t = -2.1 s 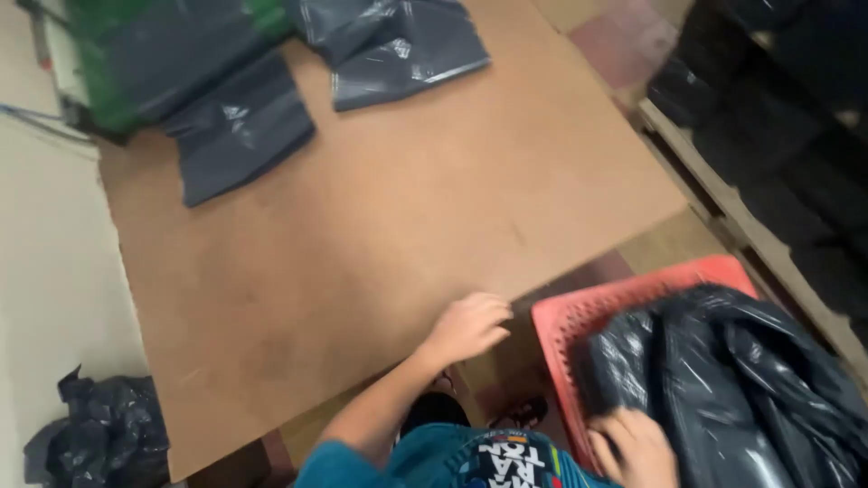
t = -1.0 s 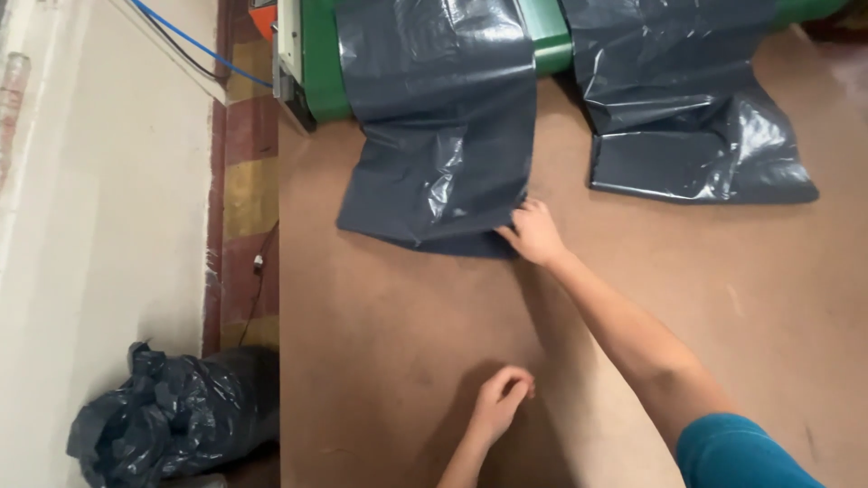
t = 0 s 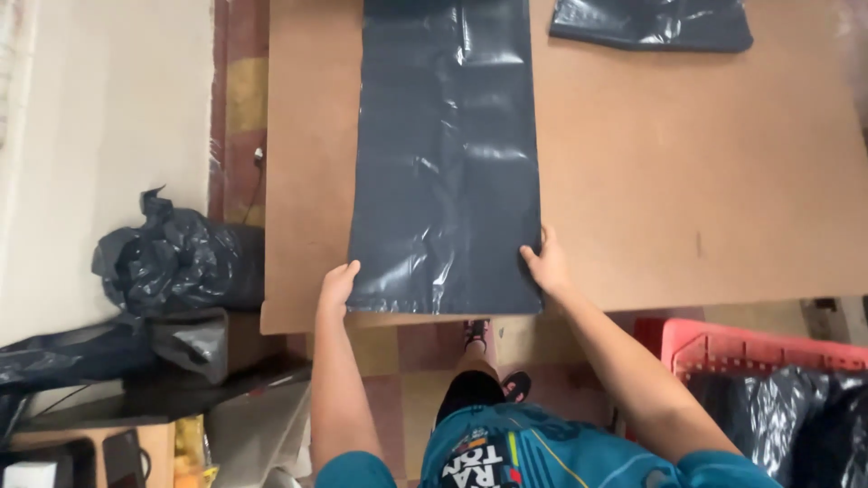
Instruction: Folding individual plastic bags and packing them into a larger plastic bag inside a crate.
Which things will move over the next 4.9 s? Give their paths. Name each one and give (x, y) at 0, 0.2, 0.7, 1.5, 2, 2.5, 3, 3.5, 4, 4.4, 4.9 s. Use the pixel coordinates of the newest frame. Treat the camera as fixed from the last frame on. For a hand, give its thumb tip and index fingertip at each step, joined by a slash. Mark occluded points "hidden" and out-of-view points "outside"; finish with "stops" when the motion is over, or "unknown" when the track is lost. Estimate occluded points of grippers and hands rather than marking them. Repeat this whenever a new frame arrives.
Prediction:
dark gray plastic bag: (445, 149) (469, 192) (460, 199) (436, 140) (445, 135) (454, 141) (443, 115) (444, 154) (441, 145) (435, 172) (449, 206)
left hand: (360, 260)/(357, 261) (357, 292)/(360, 292) (354, 268)/(361, 267) (439, 99)/(436, 75) (414, 31)/(419, 21) (477, 115)/(472, 100) (353, 82)/(355, 74) (359, 95)/(344, 98) (407, 109)/(423, 119) (345, 144)/(387, 146) (370, 187)/(366, 183)
right hand: (523, 247)/(540, 220) (543, 270)/(536, 260) (566, 247)/(554, 235) (505, 190)/(509, 190) (508, 187)/(511, 188) (510, 185)/(510, 187) (519, 86)/(523, 86) (506, 80)/(518, 74) (492, 78)/(508, 67) (496, 166)/(503, 160) (538, 219)/(522, 220)

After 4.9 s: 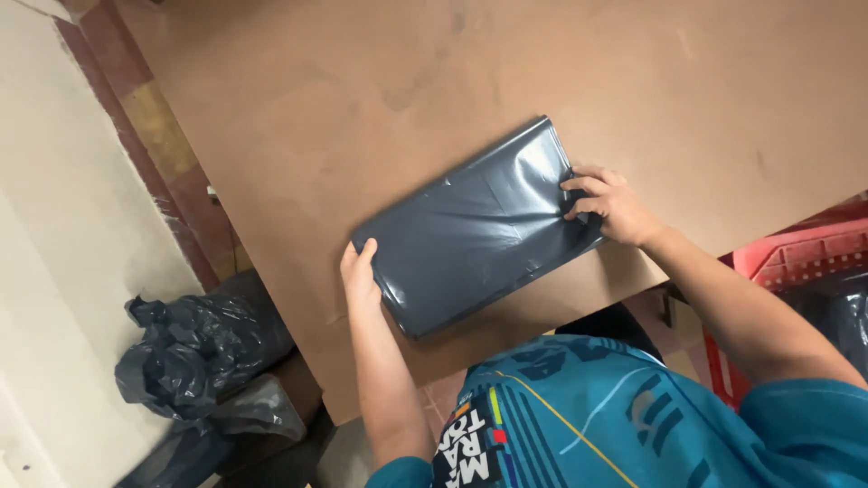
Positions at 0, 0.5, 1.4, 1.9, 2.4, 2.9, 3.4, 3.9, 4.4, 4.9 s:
dark gray plastic bag: (475, 228) (462, 227) (455, 248) (414, 259) stops
dark gray plastic bag: outside outside outside outside outside outside (677, 37) (658, 145) (728, 208) (674, 94)
left hand: (375, 236)/(366, 230) (477, 234)/(487, 216) (371, 279)/(355, 272) (480, 52)/(451, 21) (539, 18)/(495, 7) (509, 58)/(503, 62) (555, 132)/(542, 128) (579, 215)/(535, 202) (635, 321)/(634, 324) (617, 89)/(597, 67)
right hand: (584, 210)/(567, 219) (476, 166)/(467, 155) (553, 230)/(536, 214) outside outside outside (824, 114)/(824, 106) (763, 257)/(762, 244) outside/(862, 305) (789, 67)/(767, 88)

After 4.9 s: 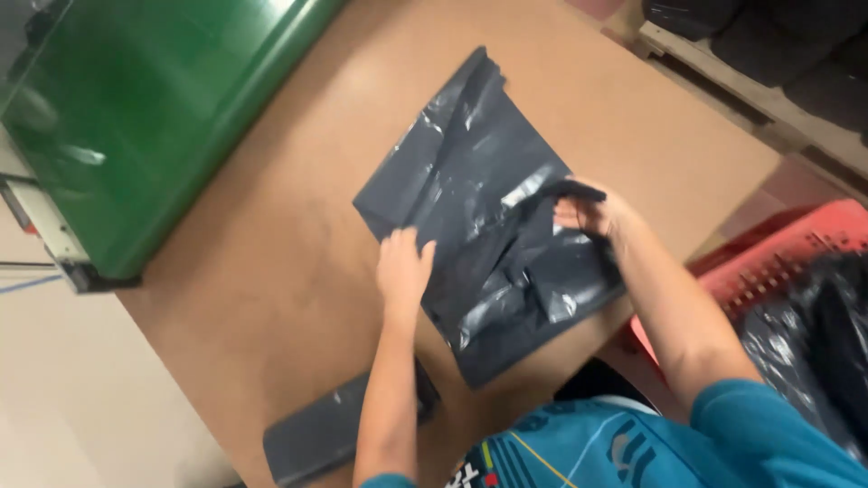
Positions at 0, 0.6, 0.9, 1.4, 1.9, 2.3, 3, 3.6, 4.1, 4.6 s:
dark gray plastic bag: (488, 224) (479, 171) (480, 174) (462, 155) (448, 147) (446, 147) (494, 209) (493, 204) (497, 227) (508, 256)
left hand: (431, 245)/(413, 233) (430, 104)/(398, 78) (457, 209)/(455, 202) (376, 117)/(364, 106) (429, 124)/(418, 115) (440, 154)/(445, 144) (398, 235)/(393, 229) (461, 243)/(466, 231) (399, 251)/(456, 236) (421, 293)/(412, 298)
right hand: (565, 175)/(556, 194) (557, 164)/(554, 182) (584, 178)/(579, 193) (496, 55)/(483, 83) (454, 76)/(479, 54) (442, 64)/(453, 55) (591, 198)/(577, 197) (533, 183)/(522, 160) (531, 223)/(535, 224) (582, 221)/(607, 194)

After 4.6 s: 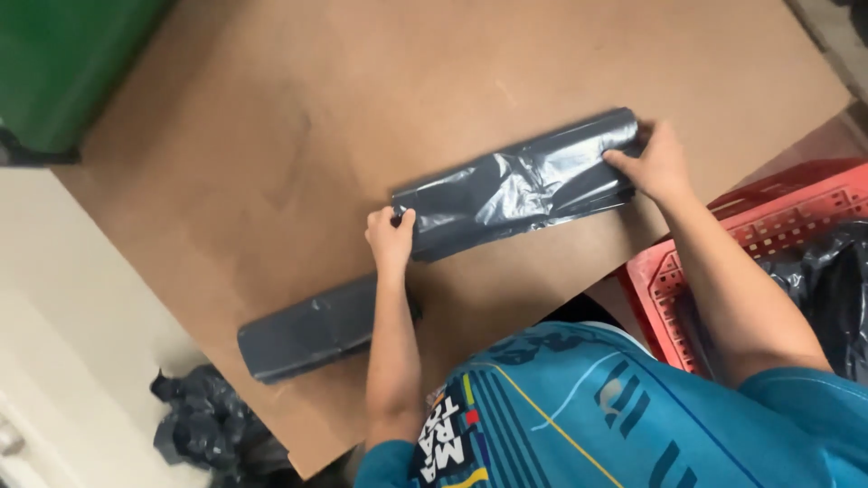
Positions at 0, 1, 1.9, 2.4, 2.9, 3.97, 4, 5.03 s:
dark gray plastic bag: (515, 186) (617, 320) outside outside outside outside outside hidden
left hand: (410, 212)/(399, 216) (521, 242)/(513, 236) outside/(850, 232) outside (843, 264)/(833, 232) outside outside outside
right hand: (605, 154)/(640, 125) (699, 381)/(732, 363) outside outside outside outside outside outside

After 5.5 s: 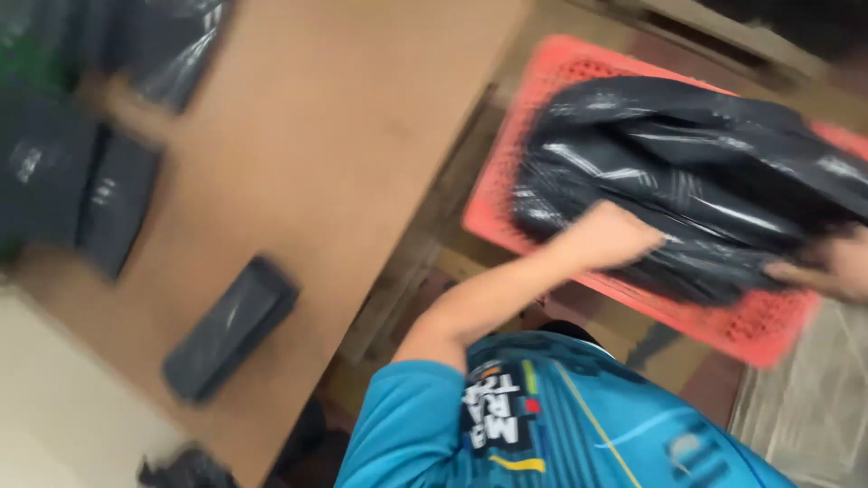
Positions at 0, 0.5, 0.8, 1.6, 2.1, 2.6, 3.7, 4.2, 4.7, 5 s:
dark gray plastic bag: (231, 328) (231, 328) (245, 332) (287, 275) (692, 216) (684, 233) (613, 253) (632, 250) (613, 246) (614, 250)
large black plastic packing bag: (678, 187) (669, 189) (669, 189) (669, 189) (659, 188) (648, 195) (631, 212) (620, 213) (592, 206) (593, 208)
left hand: (640, 237)/(634, 245) (279, 280)/(277, 259) (270, 293)/(253, 258) (272, 312)/(214, 286) (610, 248)/(615, 213) (541, 228)/(532, 231) (540, 256)/(539, 257) (629, 288)/(617, 241) (675, 290)/(698, 261) (672, 295)/(703, 257)
right hand: (764, 267)/(778, 274) (533, 239)/(531, 217) (337, 309)/(337, 285) (334, 340)/(342, 277) (697, 191)/(684, 167) (706, 218)/(685, 209) (541, 193)/(560, 190) (680, 223)/(681, 212) (728, 263)/(725, 243) (737, 273)/(733, 264)

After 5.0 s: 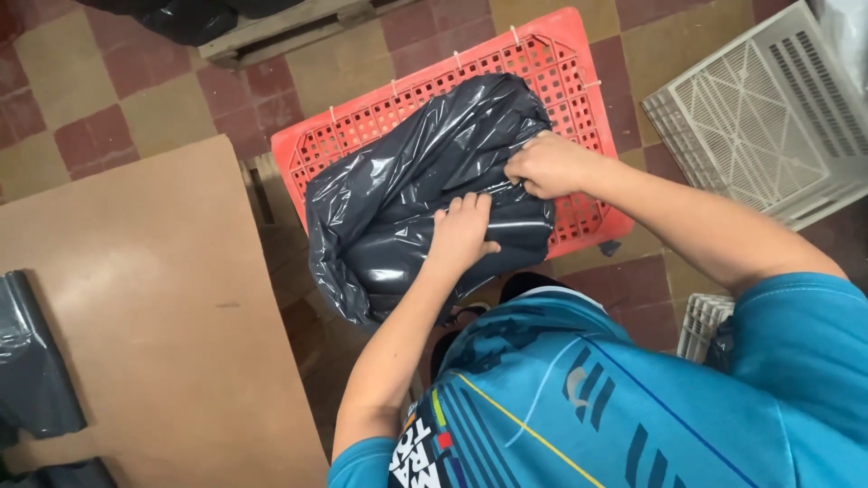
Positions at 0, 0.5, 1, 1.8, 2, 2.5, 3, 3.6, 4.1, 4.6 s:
large black plastic packing bag: (431, 198) (431, 199) (433, 215) (412, 205) (406, 191) (387, 177) (398, 186) (416, 182) (423, 179) (421, 202)
left hand: (492, 251)/(486, 206) (467, 243)/(469, 213) (499, 217)/(489, 189) (389, 206)/(369, 174) (360, 166)/(325, 142) (321, 161)/(317, 156) (316, 164)/(312, 158) (453, 171)/(454, 143) (498, 167)/(499, 122) (498, 239)/(496, 221)
right hand: (527, 187)/(519, 183) (543, 230)/(540, 231) (552, 261)/(553, 246) (465, 149)/(440, 123) (456, 109)/(471, 70) (459, 26)/(473, 22) (474, 80)/(478, 71) (470, 92)/(485, 63) (489, 83)/(484, 79) (482, 122)/(470, 91)

